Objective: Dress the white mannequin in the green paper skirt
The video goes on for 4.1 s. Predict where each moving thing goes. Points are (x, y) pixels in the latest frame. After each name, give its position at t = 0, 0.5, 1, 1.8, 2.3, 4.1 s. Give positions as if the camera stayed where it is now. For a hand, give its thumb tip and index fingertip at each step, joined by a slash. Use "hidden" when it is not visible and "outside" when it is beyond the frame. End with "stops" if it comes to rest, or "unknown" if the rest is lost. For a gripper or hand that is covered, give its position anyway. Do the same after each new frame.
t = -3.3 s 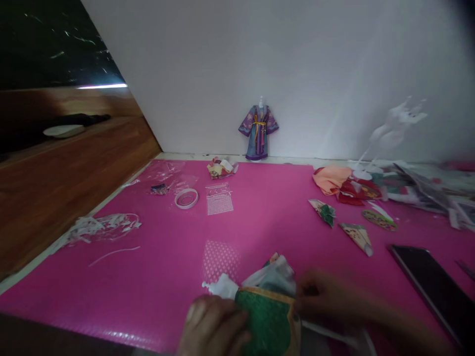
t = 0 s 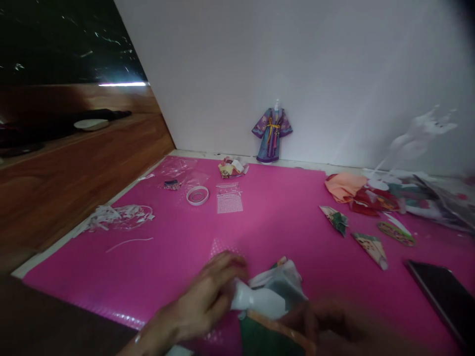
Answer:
green paper skirt: hidden (273, 315) (274, 311) (277, 311) (280, 306) (284, 304)
left hand: (232, 293)/(253, 282) (255, 278)/(258, 283) (261, 261)/(265, 260) (243, 306)/(252, 302) (246, 295)/(252, 298) unknown

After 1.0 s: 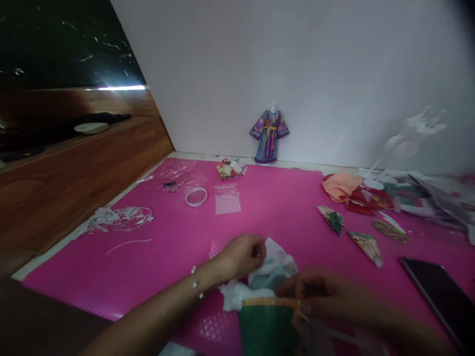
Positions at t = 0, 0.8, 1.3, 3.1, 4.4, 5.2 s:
green paper skirt: (270, 309) (273, 308) (276, 303) (281, 302) (280, 298) (276, 299)
left hand: (258, 260)/(262, 259) (240, 304)/(249, 300) (243, 293)/(249, 296) unknown

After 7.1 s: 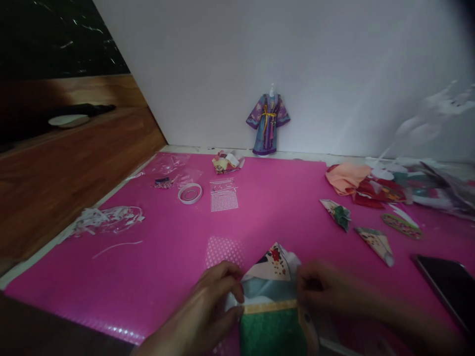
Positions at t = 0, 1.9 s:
green paper skirt: (270, 309) (266, 294)
left hand: (237, 310)/(245, 306) (238, 295)/(248, 299)
right hand: (305, 297)/(305, 306) (261, 340)/(255, 325)

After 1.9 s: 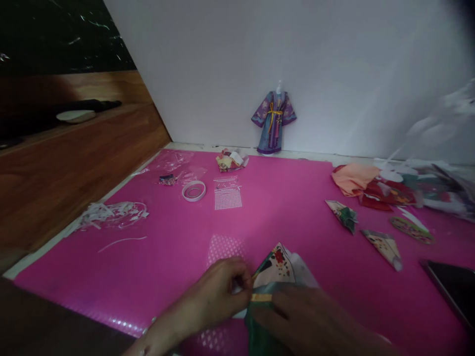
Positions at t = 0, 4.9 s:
green paper skirt: (269, 295) (279, 309)
right hand: (264, 340)/(257, 324) (313, 307)/(334, 333)

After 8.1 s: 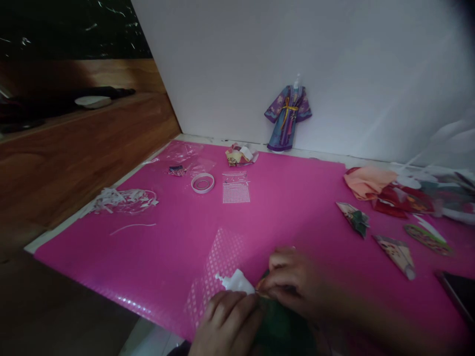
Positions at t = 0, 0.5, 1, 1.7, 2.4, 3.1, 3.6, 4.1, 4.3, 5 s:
green paper skirt: (279, 321) (279, 322) (280, 322) (283, 314) (289, 312) stops
white mannequin on a stand: (238, 283) (239, 283) (239, 283) (237, 281) (237, 280) (237, 280) (237, 279) (236, 273) stops
left hand: (264, 341)/(265, 310) (262, 339)/(263, 307) (262, 333)/(265, 308) (266, 337)/(263, 309) (263, 334)/(261, 307) stops
right hand: (267, 290)/(262, 299) (268, 292)/(264, 302) (269, 293)/(264, 304) (291, 293)/(278, 299) (311, 281)/(308, 294) (322, 290)/(318, 295) (314, 284)/(298, 285) (311, 287)/(306, 285) (306, 302)/(307, 286) (309, 291)/(308, 290)

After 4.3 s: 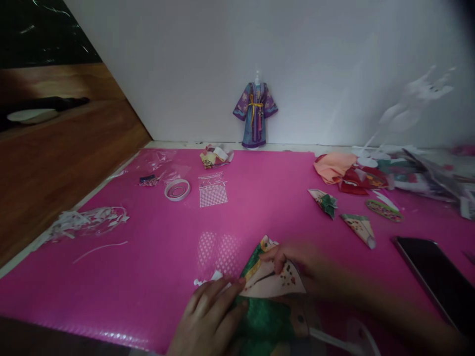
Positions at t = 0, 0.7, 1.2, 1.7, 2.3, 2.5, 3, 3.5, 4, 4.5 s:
left hand: (247, 330)/(246, 306) (246, 329)/(246, 302) (246, 329)/(248, 298) (230, 315)/(245, 293) (225, 315)/(244, 292) (224, 316)/(244, 293) (227, 315)/(244, 291) (236, 318)/(244, 290) stops
right hand: (280, 292)/(279, 277) (284, 281)/(282, 280) (290, 272)/(287, 284) (297, 279)/(288, 283) (302, 276)/(295, 280) (305, 276)/(296, 282) (305, 283)/(296, 290) (300, 291)/(294, 299) (298, 292)/(294, 300) (311, 290)/(296, 299)

